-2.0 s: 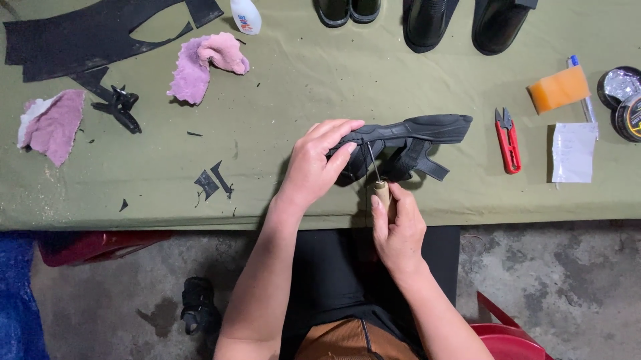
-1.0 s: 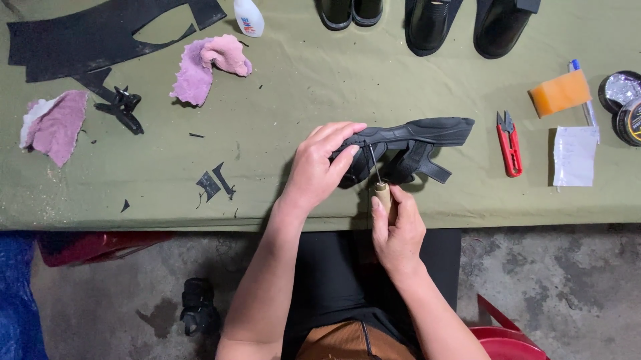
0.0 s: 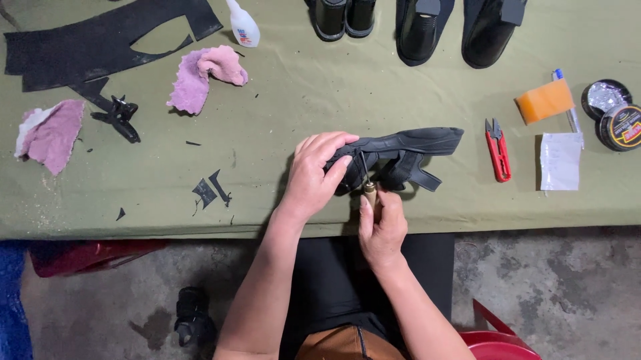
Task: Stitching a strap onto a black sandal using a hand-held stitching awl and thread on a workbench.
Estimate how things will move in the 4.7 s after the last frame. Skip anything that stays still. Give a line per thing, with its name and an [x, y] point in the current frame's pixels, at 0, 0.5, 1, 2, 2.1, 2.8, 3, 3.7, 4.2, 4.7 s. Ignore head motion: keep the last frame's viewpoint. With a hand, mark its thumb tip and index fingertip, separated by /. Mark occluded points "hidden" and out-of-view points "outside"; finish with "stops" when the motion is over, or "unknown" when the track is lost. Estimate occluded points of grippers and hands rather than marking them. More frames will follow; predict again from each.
left hand: [349, 159]/[355, 138] [350, 158]/[356, 136] [352, 156]/[356, 135] [356, 157]/[360, 150] [355, 157]/[359, 152] [356, 159]/[361, 155] [356, 160]/[361, 155] [355, 162]/[359, 159] stops
right hand: [363, 201]/[378, 191] [372, 202]/[374, 192] [370, 198]/[383, 186] [373, 201]/[382, 189] [370, 201]/[384, 186] [378, 202]/[380, 191] [374, 200]/[385, 185] [374, 199]/[385, 186] [381, 200]/[379, 192] [371, 199]/[384, 182]

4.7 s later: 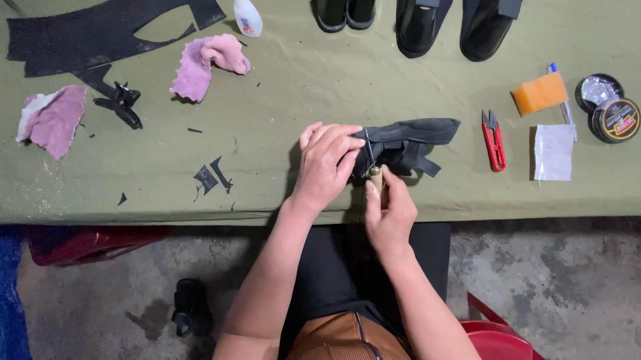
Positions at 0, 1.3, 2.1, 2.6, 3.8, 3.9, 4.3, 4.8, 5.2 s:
thin black thread: hidden hidden hidden hidden hidden hidden [356, 192] [360, 157] [360, 153]
left hand: [357, 149]/[361, 147] [358, 152]/[362, 150] [358, 155]/[353, 146] [370, 156]/[358, 150] [367, 155]/[360, 158] [367, 159]/[359, 162] [364, 147]/[362, 149] [364, 106]/[373, 120] [345, 109]/[352, 124]
right hand: [370, 184]/[383, 168] [370, 184]/[383, 169] [373, 203]/[390, 188] [375, 195]/[383, 187] [370, 196]/[377, 186] stops

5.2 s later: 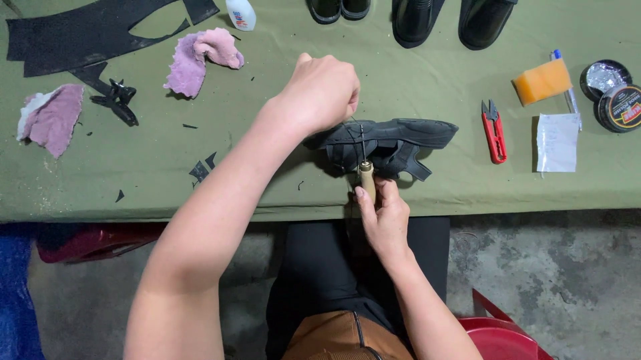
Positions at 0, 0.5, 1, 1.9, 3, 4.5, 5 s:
thin black thread: [354, 145] [343, 179] [348, 176] [343, 175] [334, 185] [342, 199] [343, 199]
left hand: [337, 100]/[343, 115] [360, 128]/[354, 141] [356, 101]/[366, 118] [332, 112]/[339, 130] [314, 181]/[312, 164] [343, 130]/[343, 133] [339, 141]/[342, 136]

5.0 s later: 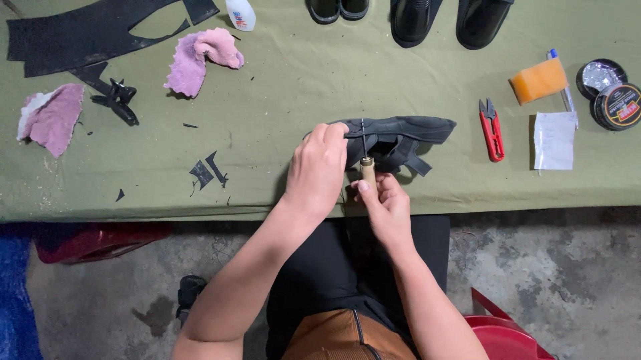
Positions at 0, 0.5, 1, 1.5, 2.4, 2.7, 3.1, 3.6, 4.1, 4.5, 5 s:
wooden-handled stitching awl: [368, 165] [366, 167] [368, 165] [368, 166] [364, 170] [360, 176] [361, 177] [367, 175] [366, 171] [366, 168] [371, 168]
thin black thread: [344, 196] [346, 194] [341, 185] [340, 198] [339, 193] [336, 195] [338, 193] [349, 185] stops
left hand: [340, 139]/[343, 134] [352, 141]/[358, 142] [335, 143]/[347, 133] [355, 140]/[352, 122] [356, 137]/[353, 123] [353, 141]/[351, 128] [352, 143]/[356, 129] [357, 141]/[358, 130] [357, 136]/[359, 125] [359, 132]/[359, 121] [360, 129]/[359, 117]
right hand: [362, 182]/[361, 179] [364, 178]/[359, 177] [367, 177]/[362, 177] [369, 173]/[356, 179] [365, 179]/[368, 167] [365, 179]/[349, 181] [367, 181]/[349, 180] [365, 180]/[373, 169] [362, 177]/[369, 164] [369, 172]/[361, 180] [366, 172]/[379, 168]

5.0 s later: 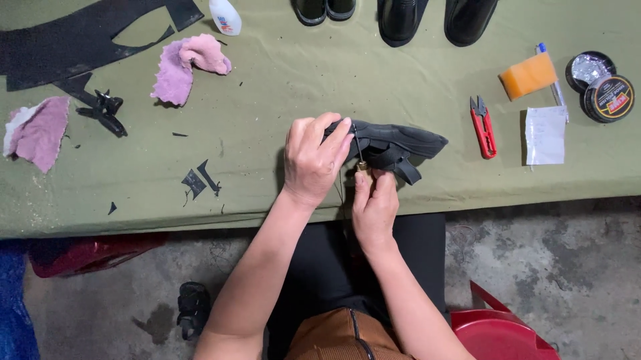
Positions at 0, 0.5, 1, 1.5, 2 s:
right hand: [358, 175]/[371, 170] [361, 177]/[360, 183] [361, 176]/[367, 172] [362, 179]/[359, 183] [361, 180]/[356, 180]

